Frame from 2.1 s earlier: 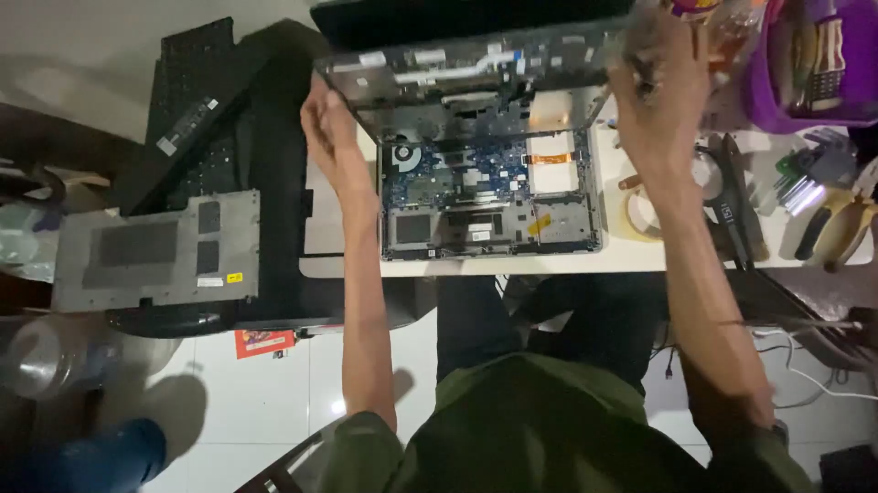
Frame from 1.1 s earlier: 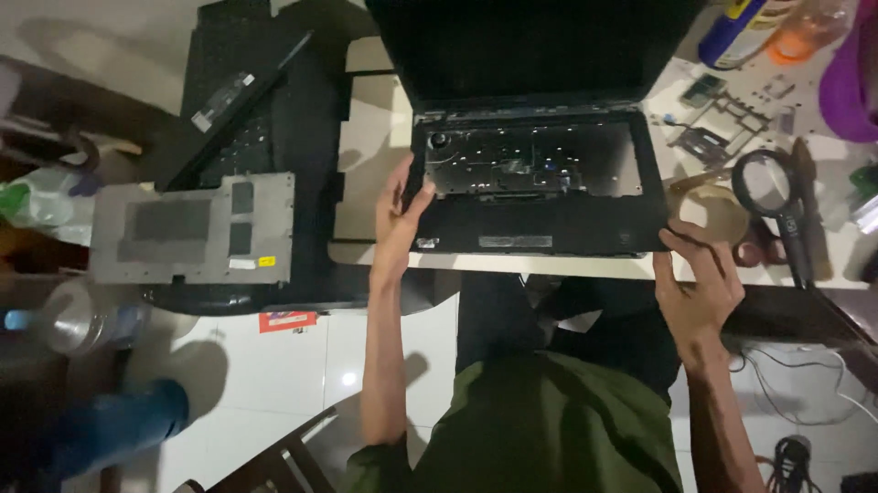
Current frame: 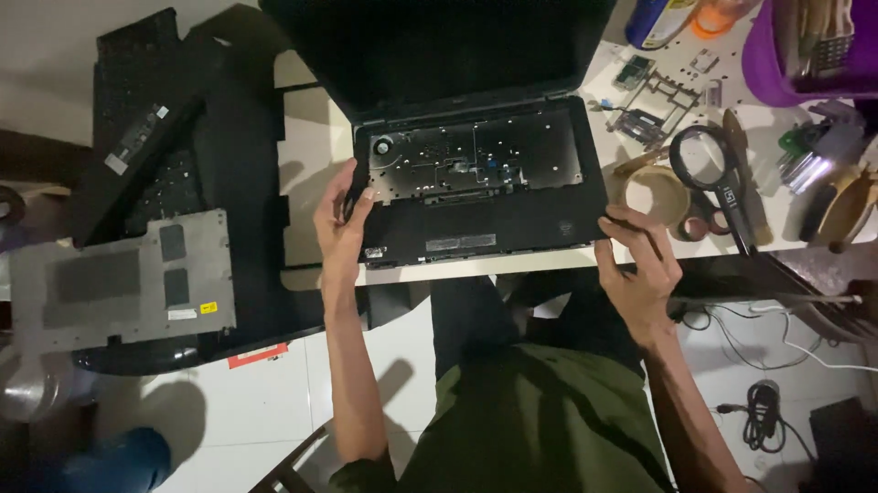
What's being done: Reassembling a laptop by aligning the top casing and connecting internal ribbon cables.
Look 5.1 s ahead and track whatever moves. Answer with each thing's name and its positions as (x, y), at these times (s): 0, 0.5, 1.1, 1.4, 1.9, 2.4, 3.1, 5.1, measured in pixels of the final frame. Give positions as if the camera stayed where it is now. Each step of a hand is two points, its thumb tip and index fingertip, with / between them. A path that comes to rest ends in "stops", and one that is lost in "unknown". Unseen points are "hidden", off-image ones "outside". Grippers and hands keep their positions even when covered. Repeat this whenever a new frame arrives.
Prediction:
left hand: (375, 189)/(353, 161) (375, 190)/(357, 165) (366, 192)/(358, 170) (366, 194)/(353, 171) (408, 266)/(354, 204) (398, 268)/(353, 213) (412, 261)/(369, 218) (514, 482)/(542, 479)
right hand: (602, 225)/(599, 222) (601, 227)/(597, 222) (583, 241)/(590, 229) (576, 244)/(583, 233) (575, 247)/(585, 235) (574, 251)/(587, 238) (574, 244)/(580, 235) (584, 252)/(599, 237)

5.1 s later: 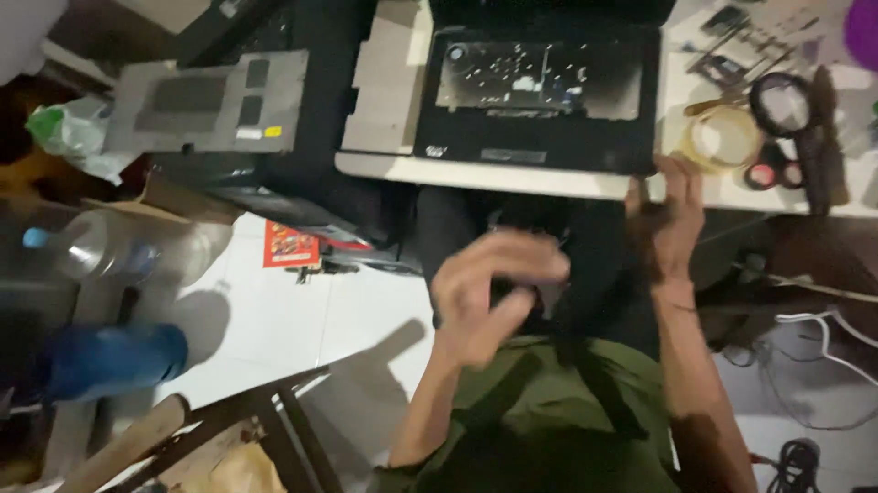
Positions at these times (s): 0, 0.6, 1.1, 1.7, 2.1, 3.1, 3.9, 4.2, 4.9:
thin black keyboard bezel frame: (357, 79) (357, 79) (357, 79) (357, 79) (357, 79) (357, 79) (357, 79) (357, 79) (351, 99)
left hand: (524, 297)/(555, 289) (537, 258)/(534, 247) (528, 243)/(540, 213) (590, 279)/(574, 282) (591, 276)/(575, 272) (603, 301)/(602, 280) (428, 153)/(402, 132) (437, 144)/(407, 127) (403, 164)/(396, 140)
right hand: (637, 179)/(657, 161) (642, 177)/(657, 159) (638, 177)/(654, 158) (644, 178)/(659, 157) (637, 175)/(657, 152) (633, 171)/(662, 142) (615, 182)/(649, 160) (615, 182)/(648, 148) (631, 178)/(660, 134)

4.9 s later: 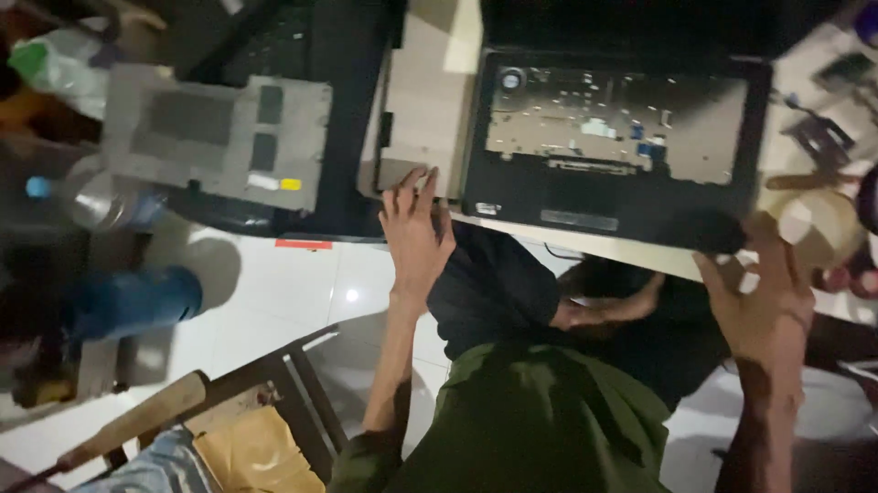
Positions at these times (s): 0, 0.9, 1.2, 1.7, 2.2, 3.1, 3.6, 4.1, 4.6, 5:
thin black keyboard bezel frame: (387, 99) (388, 70) (400, 75) (413, 66) (368, 96) (238, 116) (226, 108) stops
left hand: (445, 200)/(440, 174) (371, 185)/(369, 174) (366, 183)/(356, 173) (383, 180)/(375, 176) (342, 215)/(323, 215) (165, 205)/(117, 204) (491, 232)/(463, 187) (499, 222)/(470, 174) (501, 220)/(470, 179) (495, 215)/(467, 177)
right hand: (701, 258)/(749, 216) (699, 255)/(743, 225) (702, 259)/(743, 229) (707, 254)/(751, 223) (706, 252)/(748, 221) (708, 254)/(748, 223) (704, 259)/(745, 229) (707, 256)/(754, 225) (701, 254)/(739, 221) (693, 257)/(729, 223)

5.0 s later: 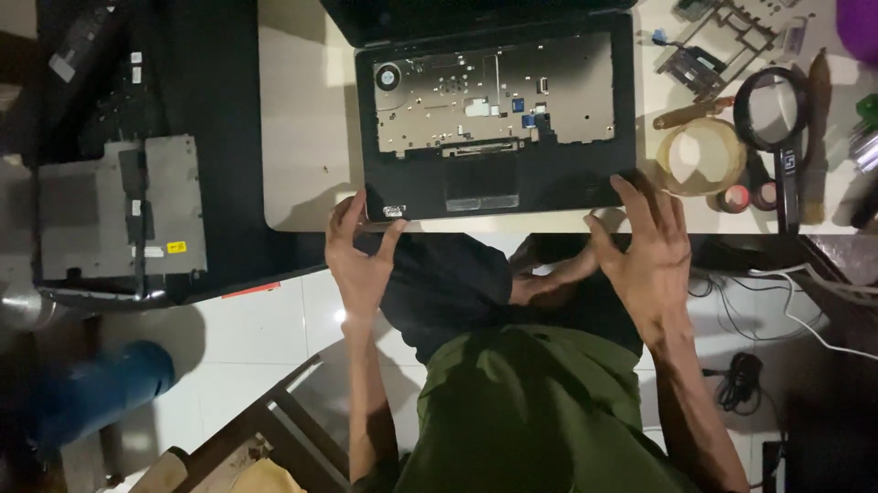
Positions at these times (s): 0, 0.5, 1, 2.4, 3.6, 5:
right hand: (592, 216)/(613, 175) (605, 207)/(634, 177) (608, 206)/(632, 183) (591, 210)/(624, 175) stops

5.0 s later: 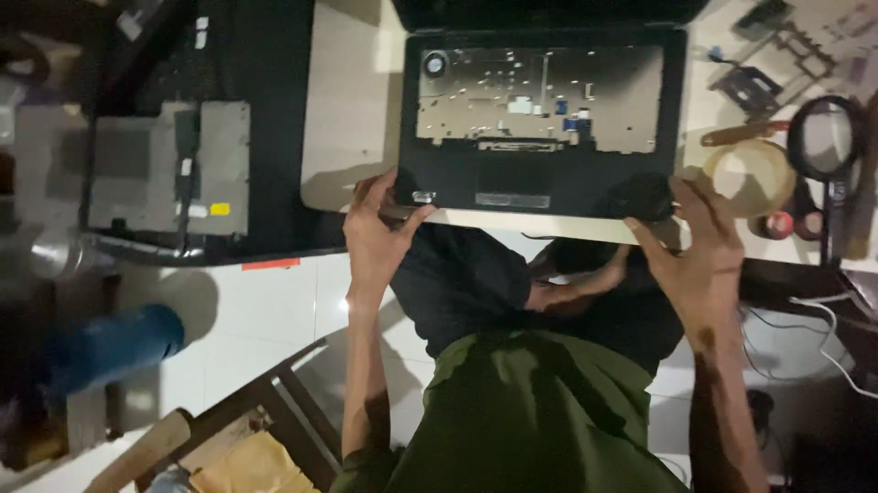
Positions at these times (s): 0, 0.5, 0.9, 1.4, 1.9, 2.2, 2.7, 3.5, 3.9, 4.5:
left hand: (432, 208)/(395, 171) (426, 208)/(398, 169) (505, 222)/(478, 153) (521, 220)/(512, 154) (543, 171)/(544, 134) (559, 156)/(561, 132) (559, 153)/(554, 138) (564, 133)/(551, 150) (546, 142)/(556, 141) (563, 126)/(569, 126)
right hand: (635, 220)/(673, 184) (635, 218)/(663, 192) (635, 220)/(664, 196) (631, 221)/(657, 199) (625, 221)/(651, 203) (634, 217)/(654, 199) (634, 215)/(655, 199) (801, 283)/(807, 267) (590, 160)/(592, 138) (565, 162)/(564, 149)

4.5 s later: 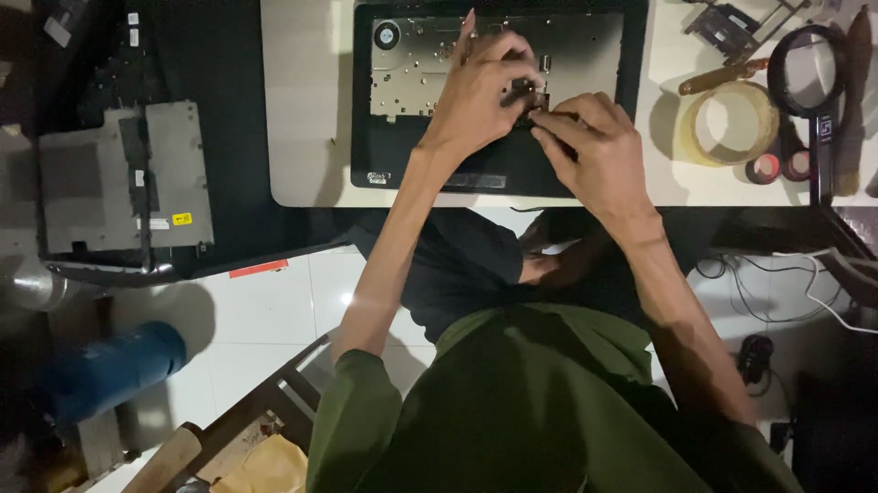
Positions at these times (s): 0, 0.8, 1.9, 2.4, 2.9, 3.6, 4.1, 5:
left hand: (533, 89)/(538, 89) (515, 90)/(511, 76) (511, 86)/(511, 81) (505, 107)/(516, 96) (502, 109)/(504, 97) (500, 103)/(510, 76) (502, 105)/(511, 85) (498, 112)/(515, 94)
right hand: (537, 127)/(535, 113) (537, 130)/(537, 110) (539, 129)/(541, 102) (539, 125)/(538, 101) (528, 103)/(547, 111) (527, 128)/(526, 118) (529, 124)/(526, 117) (542, 104)/(540, 98)

